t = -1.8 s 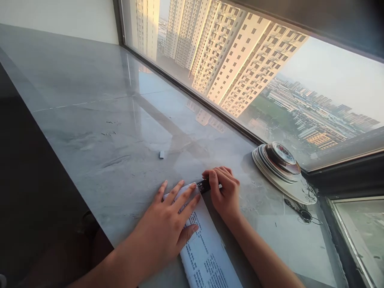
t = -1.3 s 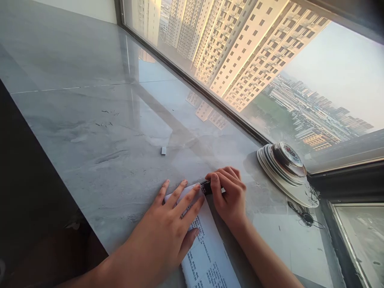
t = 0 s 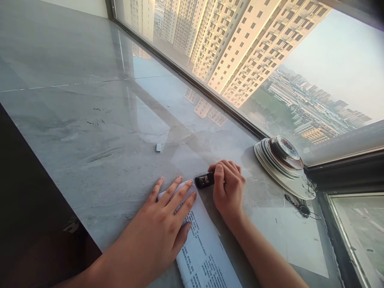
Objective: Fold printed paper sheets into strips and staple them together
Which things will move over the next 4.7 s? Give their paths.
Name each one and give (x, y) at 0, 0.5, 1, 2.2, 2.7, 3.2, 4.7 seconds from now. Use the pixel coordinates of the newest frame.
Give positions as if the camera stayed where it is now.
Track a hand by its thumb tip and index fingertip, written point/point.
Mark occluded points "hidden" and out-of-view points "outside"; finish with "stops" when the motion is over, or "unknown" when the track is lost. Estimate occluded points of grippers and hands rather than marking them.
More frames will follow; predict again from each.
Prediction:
folded printed paper strip: (201, 246) (201, 249) outside hidden hidden outside outside
black stapler: (209, 178) (210, 175) (214, 173) (226, 174) stops
left hand: (190, 221)/(201, 195) (189, 222)/(205, 202) (193, 232)/(208, 218) outside/(222, 253) outside (138, 255)/(120, 215) (209, 195)/(208, 168)
right hand: (220, 167)/(210, 178) (226, 161)/(215, 171) (226, 156)/(222, 172) (190, 198)/(169, 193) (185, 180)/(174, 177) (190, 190)/(178, 188) (242, 165)/(235, 175)

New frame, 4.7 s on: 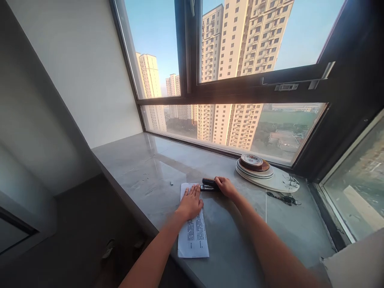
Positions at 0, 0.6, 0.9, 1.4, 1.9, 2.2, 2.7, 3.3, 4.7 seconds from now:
folded printed paper strip: (193, 222) (205, 221) stops
black stapler: (210, 185) (218, 184) (217, 183) (218, 184) (218, 172) (211, 178) (211, 181) (212, 178) (218, 185)
left hand: (202, 199)/(201, 186) (209, 199)/(206, 186) (204, 193)/(202, 185) (196, 181)/(197, 177) (195, 178)/(200, 177) (196, 178)/(199, 177) (198, 178)/(196, 179) (193, 178)/(194, 177) (181, 175)/(182, 174)
right hand: (216, 178)/(217, 185) (228, 176)/(225, 180) (228, 176)/(224, 179) (219, 184)/(216, 179) (219, 175)/(214, 174) (214, 180)/(207, 183) (211, 183)/(210, 178) (215, 181)/(208, 183) (219, 186)/(220, 183)

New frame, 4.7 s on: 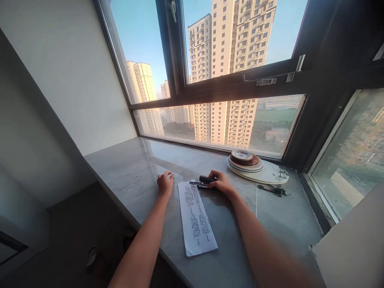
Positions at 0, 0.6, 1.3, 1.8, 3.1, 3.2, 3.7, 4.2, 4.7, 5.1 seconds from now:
black stapler: (208, 182) (207, 182) (208, 181) (207, 182) (202, 181) (201, 181) (200, 184) (200, 184) (201, 184) (206, 183)
left hand: (171, 176)/(172, 174) (166, 185)/(168, 184) (179, 178)/(182, 180) (181, 180)/(182, 179) (178, 176)/(180, 173) (177, 175)/(177, 172) (188, 185)/(187, 184) (187, 185)/(187, 184) (187, 186)/(188, 185) (189, 189)/(190, 183)
right hand: (209, 184)/(210, 180) (209, 184)/(210, 180) (209, 184)/(210, 180) (209, 184)/(211, 180) (201, 184)/(205, 178) (200, 185)/(204, 178) (199, 188)/(201, 182) (199, 188)/(202, 181) (201, 188)/(203, 181) (204, 184)/(206, 179)

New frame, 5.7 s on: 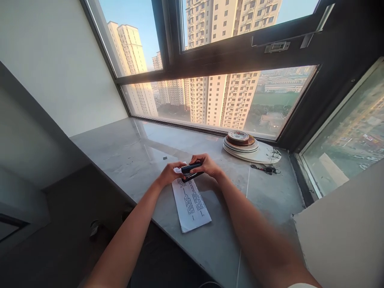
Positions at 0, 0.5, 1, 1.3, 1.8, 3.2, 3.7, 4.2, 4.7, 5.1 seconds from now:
folded printed paper strip: (190, 202) (187, 199) (196, 197) (181, 194) (177, 195) (190, 207) (192, 211) (194, 216) (191, 210) (190, 211)
black stapler: (193, 170) (200, 156) (203, 156) (206, 155) (205, 157) (196, 163) (196, 166) (195, 167) (195, 167) (194, 170)
left hand: (187, 176)/(187, 166) (184, 172)/(189, 170) (181, 179)/(187, 172) (175, 189)/(163, 190) (186, 184)/(184, 172) (184, 176)/(188, 168) (181, 177)/(187, 172) (182, 177)/(186, 175) (191, 192)/(193, 183) (189, 191)/(192, 179)
right hand: (191, 172)/(192, 166) (200, 154)/(202, 151) (203, 153)/(204, 151) (205, 153)/(206, 150) (202, 153)/(204, 152) (195, 156)/(196, 162) (194, 156)/(197, 164) (192, 158)/(196, 166) (191, 160)/(193, 167) (188, 164)/(193, 171)

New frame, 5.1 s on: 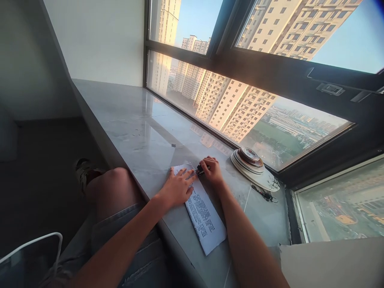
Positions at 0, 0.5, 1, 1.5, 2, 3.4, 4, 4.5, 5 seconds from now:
folded printed paper strip: (201, 209) (201, 207) (202, 206) (202, 207) (202, 207) (191, 208) (184, 203) (176, 205) (175, 204)
left hand: (192, 187)/(199, 177) (193, 188)/(199, 179) (193, 189)/(199, 178) (193, 190)/(198, 178) (193, 190)/(198, 178) (188, 190)/(195, 178) (188, 175)/(198, 168) (189, 180)/(195, 170) (187, 173)/(193, 174)
right hand: (201, 161)/(201, 169) (200, 161)/(201, 170) (200, 164)/(201, 171) (201, 165)/(199, 171) (201, 163)/(200, 170) (216, 158)/(213, 164) (220, 157)/(214, 159) (220, 158)/(216, 157) (220, 157)/(217, 156)

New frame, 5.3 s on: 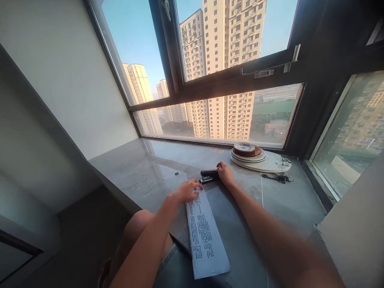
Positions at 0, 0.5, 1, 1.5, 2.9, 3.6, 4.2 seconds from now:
folded printed paper strip: (204, 232) (198, 221) (198, 220) (198, 220) (196, 210) (196, 211) (194, 206)
black stapler: (209, 176) (208, 177) (207, 174) (207, 175) (205, 182) (203, 182) (190, 178)
left hand: (197, 194)/(204, 191) (194, 192)/(199, 186) (176, 178)/(180, 174) (177, 177)/(182, 172) (187, 183)/(190, 180) (186, 182)/(189, 180) (173, 177)/(180, 178)
right hand: (220, 167)/(216, 167) (207, 169)/(207, 174) (204, 170)/(206, 173) (210, 164)/(211, 174) (209, 170)/(208, 172) (204, 182)/(203, 179) (195, 181)/(189, 178)

